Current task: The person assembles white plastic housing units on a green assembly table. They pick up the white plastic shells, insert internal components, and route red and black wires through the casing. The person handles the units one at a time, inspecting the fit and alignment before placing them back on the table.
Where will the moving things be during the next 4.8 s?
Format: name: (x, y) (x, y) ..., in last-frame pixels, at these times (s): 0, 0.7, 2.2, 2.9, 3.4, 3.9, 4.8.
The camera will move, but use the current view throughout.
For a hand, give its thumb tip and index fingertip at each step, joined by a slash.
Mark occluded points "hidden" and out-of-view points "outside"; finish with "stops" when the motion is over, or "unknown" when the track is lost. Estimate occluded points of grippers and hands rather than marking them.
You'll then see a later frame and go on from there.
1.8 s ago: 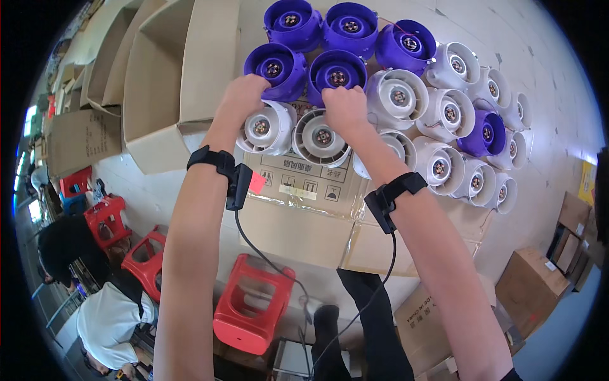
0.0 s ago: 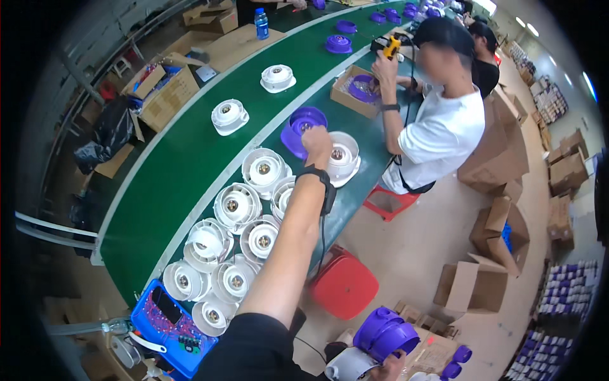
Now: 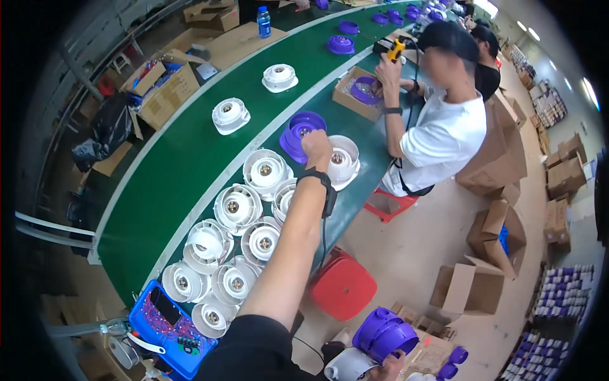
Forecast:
white fan housing unit: (341, 160) (322, 164) stops
purple motor base: (377, 331) (199, 142) (204, 125) stops
purple plastic ring: (393, 343) (183, 136) (162, 210) (164, 192) stops
white motor base: (346, 366) (185, 199) (137, 195) stops
white plastic ring with wires: (357, 371) (191, 190) (119, 262) (123, 242) stops
left hand: (323, 141)/(321, 138) (153, 208)/(158, 201) (129, 269)/(126, 279) (163, 265)/(145, 256) (196, 277)/(198, 272) (285, 335)/(282, 333) (289, 322)/(291, 323)
right hand: (372, 367)/(380, 366) (192, 166)/(197, 160) (175, 219)/(172, 215) (269, 294)/(278, 296) (385, 347)/(381, 348) (372, 341)/(369, 337) (358, 264)/(370, 267)

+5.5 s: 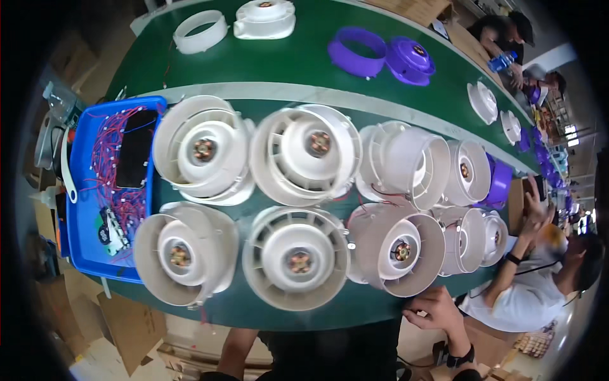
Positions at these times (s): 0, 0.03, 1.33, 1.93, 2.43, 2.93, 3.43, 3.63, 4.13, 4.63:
white plastic ring with wires: (402, 251) (402, 251) (402, 251) (402, 251) (402, 251) (402, 251) (402, 251) (402, 251) (395, 248) (436, 258)
left hand: (262, 295)/(257, 289) (261, 293)/(257, 286) (254, 281)/(248, 276) (291, 232)/(284, 229) (266, 324)/(262, 320) (419, 352)/(419, 351) (363, 234)/(383, 186) (395, 243)/(405, 213) (384, 220)/(387, 218) (394, 197)/(397, 185)
right hand: (404, 312)/(414, 313) (399, 309)/(411, 311) (388, 285)/(394, 286) (389, 286)/(392, 287) (394, 323)/(394, 315) (507, 365)/(512, 348) (447, 287)/(438, 255) (441, 275)/(433, 237) (447, 271)/(441, 228) (474, 242)/(485, 152)

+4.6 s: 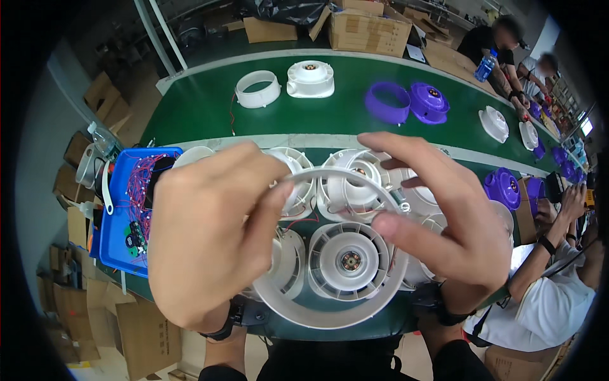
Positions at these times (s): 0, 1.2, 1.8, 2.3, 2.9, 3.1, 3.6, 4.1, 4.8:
white plastic ring with wires: (329, 248) (366, 211) (333, 206) (324, 213) (318, 215) (315, 217) (312, 218) (296, 157) (322, 186)
left hand: (275, 191)/(274, 181) (373, 277)/(307, 140) (315, 196)/(277, 185) (294, 207)/(257, 202) (288, 211)/(252, 206) (284, 209)/(253, 204) (284, 212)/(252, 203) (174, 160)/(221, 156) (329, 210)/(266, 134)
right hand: (379, 232)/(374, 138) (460, 181)/(450, 214) (375, 219)/(406, 233) (361, 224)/(399, 233) (352, 229)/(382, 230) (350, 228)/(367, 220) (344, 227)/(359, 218) (534, 231)/(462, 79) (429, 153)/(395, 160)

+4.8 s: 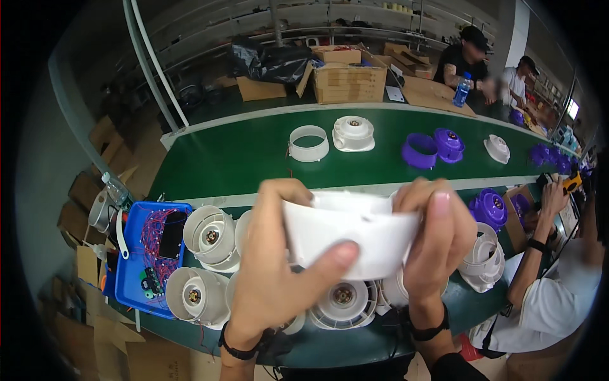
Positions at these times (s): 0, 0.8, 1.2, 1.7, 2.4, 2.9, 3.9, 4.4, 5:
white plastic ring with wires: (350, 234) (325, 196) (317, 198) (327, 204) (306, 201) (316, 190) (325, 235) (321, 163) (284, 159)
left hand: (357, 250)/(303, 199) (336, 268)/(267, 133) (361, 267)/(255, 131) (348, 270)/(259, 146) (329, 259)/(236, 137) (252, 187)/(252, 141) (285, 225)/(262, 181) (193, 235)/(196, 196) (105, 238)/(103, 209)
right hand: (417, 205)/(396, 212) (394, 192)/(363, 144) (341, 235)/(379, 130) (419, 206)/(384, 131) (352, 226)/(386, 130) (364, 239)/(396, 140) (375, 216)/(365, 180) (367, 146)/(340, 107) (297, 143)/(307, 137)

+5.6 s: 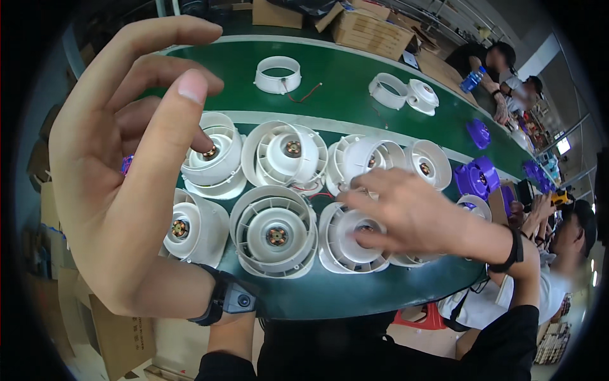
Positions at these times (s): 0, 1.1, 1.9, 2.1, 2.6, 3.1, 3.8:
white motor base: (354, 238) (366, 237) (339, 92) (304, 80) (308, 77) stops
white plastic ring with wires: (273, 230) (273, 230) (273, 230) (273, 230) (273, 230) (291, 238) (422, 146)
left hand: (173, 78)/(183, 42) (104, 87)/(147, 52) (184, 169)/(201, 100) (185, 169)/(199, 101) (215, 158)/(225, 95) (256, 192)/(271, 115) (367, 191)/(377, 87)
right hand: (356, 234)/(349, 199) (385, 294)/(370, 278) (335, 101)/(320, 79) (317, 84)/(300, 67) (324, 155)/(315, 137) (304, 279)/(303, 268) (479, 197)/(466, 170)

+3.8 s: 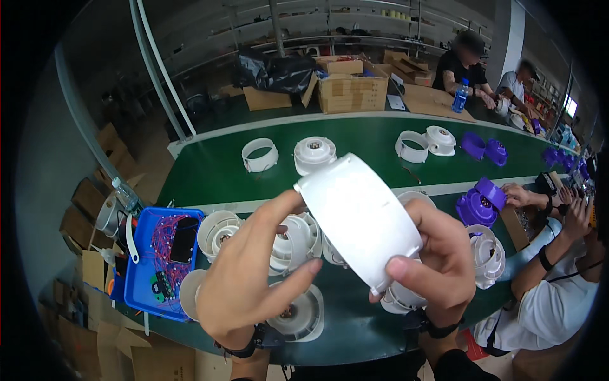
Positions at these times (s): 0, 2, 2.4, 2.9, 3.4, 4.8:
white plastic ring with wires: (360, 221) (348, 203) (347, 207) (350, 211) (343, 228) (337, 243)
left hand: (313, 267)/(297, 195) (343, 259)/(328, 236) (340, 235)/(322, 238) (287, 199)/(272, 158) (291, 206)/(277, 163) (348, 243)/(325, 215)
right hand: (387, 263)/(379, 240) (365, 209)/(355, 194) (360, 214)/(355, 194) (388, 202)/(365, 207) (378, 285)/(336, 214) (355, 243)/(333, 246)

